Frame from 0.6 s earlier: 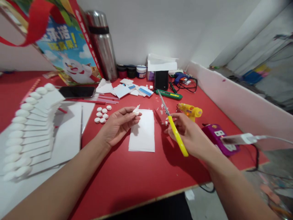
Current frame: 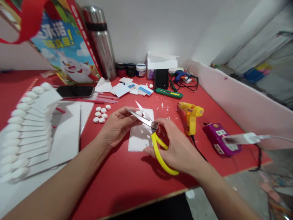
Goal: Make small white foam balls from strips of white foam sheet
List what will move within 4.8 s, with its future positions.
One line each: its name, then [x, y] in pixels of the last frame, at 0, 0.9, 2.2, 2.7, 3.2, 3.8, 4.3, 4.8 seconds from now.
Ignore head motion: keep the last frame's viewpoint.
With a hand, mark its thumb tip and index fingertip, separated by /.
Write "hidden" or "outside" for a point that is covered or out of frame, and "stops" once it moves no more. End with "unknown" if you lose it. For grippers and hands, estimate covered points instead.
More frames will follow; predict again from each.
scissors with yellow and red handles: [157, 135] [158, 135] [158, 138] [161, 139] [168, 126] [163, 131] [159, 134] [160, 136]
left hand: [140, 117]/[138, 112] [141, 118]/[138, 114] [141, 121]/[140, 117] [140, 120]/[138, 116] [139, 117]/[139, 113] [137, 117]/[139, 116] [139, 121]/[141, 120] [139, 122]/[141, 122]
right hand: [147, 148]/[155, 125] [147, 148]/[152, 123] [151, 142]/[153, 125] [152, 144]/[156, 128] [166, 127]/[170, 125] [151, 141]/[159, 123] [148, 142]/[156, 124] [149, 143]/[156, 125]

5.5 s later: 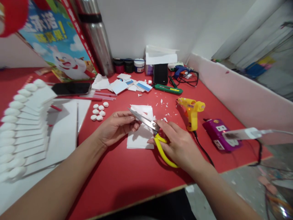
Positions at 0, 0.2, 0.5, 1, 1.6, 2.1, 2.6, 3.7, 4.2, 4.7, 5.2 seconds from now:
scissors with yellow and red handles: [158, 134] [163, 131] [164, 120] [162, 132] stops
small white foam ball: [137, 116] [138, 116] [138, 113] [137, 111] [141, 105] [143, 103] [139, 107] [135, 108] [136, 110] stops
left hand: [138, 119]/[140, 120] [138, 118]/[143, 116] [138, 117]/[142, 109] [137, 115]/[140, 107] [129, 105]/[132, 107] [132, 106]/[126, 113] [133, 108]/[133, 102] [135, 111]/[136, 107] [137, 112]/[140, 108] [138, 112]/[141, 110] [135, 113]/[142, 108]
right hand: [152, 139]/[156, 124] [155, 132]/[159, 123] [165, 123]/[169, 118] [135, 113]/[141, 112] [143, 108]/[143, 101] [144, 107]/[144, 99] [140, 110]/[139, 104] [137, 112]/[139, 109] stops

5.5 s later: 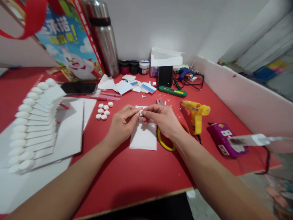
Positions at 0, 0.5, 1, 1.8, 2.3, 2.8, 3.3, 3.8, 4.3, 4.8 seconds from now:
scissors with yellow and red handles: [165, 134] [165, 134] [165, 134] [165, 134] [166, 121] [173, 120] [157, 128] [157, 128] [156, 129] [158, 128]
small white foam ball: [141, 112] [139, 111] [135, 107] [135, 108] [135, 108] [136, 108] stops
left hand: [140, 114]/[147, 109] [142, 114]/[143, 110] [136, 109]/[138, 105] [135, 108]/[137, 106] [134, 108]/[137, 108] [135, 112]/[135, 106] [138, 114]/[137, 110] stops
right hand: [141, 112]/[143, 113] [141, 110]/[143, 111] [143, 108]/[144, 109] [152, 103]/[152, 111] [169, 130]/[172, 123] [162, 124]/[169, 113] [148, 135]/[156, 119] [147, 136]/[154, 117] [147, 134]/[154, 117] [150, 132]/[154, 119]

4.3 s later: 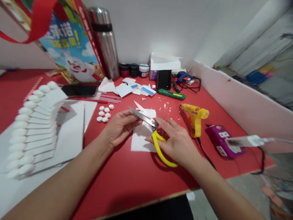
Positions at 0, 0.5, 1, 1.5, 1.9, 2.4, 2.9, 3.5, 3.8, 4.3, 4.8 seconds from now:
scissors with yellow and red handles: [157, 132] [159, 130] [162, 128] [159, 130] [172, 124] [163, 129] stops
small white foam ball: [139, 114] [139, 112] [140, 113] [141, 115] [139, 114] [137, 110] [140, 108] [138, 110] [138, 112] [138, 109] [137, 112]
left hand: [140, 117]/[139, 114] [141, 116]/[140, 114] [141, 116]/[139, 112] [141, 116]/[142, 115] [138, 115]/[140, 108] [138, 112]/[136, 101] [140, 111]/[137, 108] [140, 112]/[136, 110] [139, 113]/[137, 111] [139, 112]/[139, 108] [139, 114]/[140, 110]
right hand: [148, 137]/[154, 120] [151, 134]/[155, 122] [152, 135]/[158, 118] [152, 134]/[156, 121] [172, 123]/[176, 125] [143, 108]/[147, 113] [141, 109]/[144, 107] [140, 112]/[141, 109] [140, 111]/[141, 110] [141, 108]/[142, 110] [139, 112]/[140, 114]

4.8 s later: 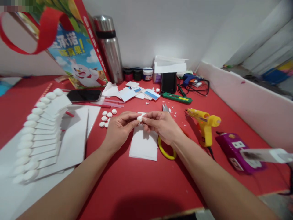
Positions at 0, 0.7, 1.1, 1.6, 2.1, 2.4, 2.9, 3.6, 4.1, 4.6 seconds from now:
left hand: [142, 120]/[142, 116] [141, 117]/[137, 112] [138, 117]/[138, 114] [139, 117]/[140, 115] [138, 117]/[139, 113] [140, 117]/[139, 113] [142, 120]/[140, 114] [143, 120]/[143, 114] [141, 117]/[145, 120] [142, 121]/[149, 118]

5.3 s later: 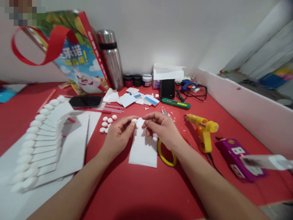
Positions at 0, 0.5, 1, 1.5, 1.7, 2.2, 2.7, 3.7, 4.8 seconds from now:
small white foam ball: [134, 122] [116, 115] [119, 120] [116, 121] [116, 121] [116, 121] [116, 121] [116, 121] hidden
thin white foam trimming: [144, 127] [148, 125] [147, 126] [149, 124] [151, 121] [156, 117] [153, 121] [140, 120] [128, 116]
left hand: [137, 121]/[138, 118] [117, 118]/[116, 117] [120, 121]/[117, 121] [111, 115]/[111, 113] [115, 114]/[114, 113] [118, 119]/[120, 120] [130, 124]/[129, 127] [139, 126]/[138, 116] [128, 117]/[128, 119]
right hand: [145, 123]/[144, 120] [150, 120]/[148, 117] [150, 122]/[147, 119] [151, 119]/[149, 117] [153, 115]/[152, 114] [158, 111]/[157, 112] [155, 114]/[154, 113] [137, 128]/[136, 126] [133, 150]/[138, 137]

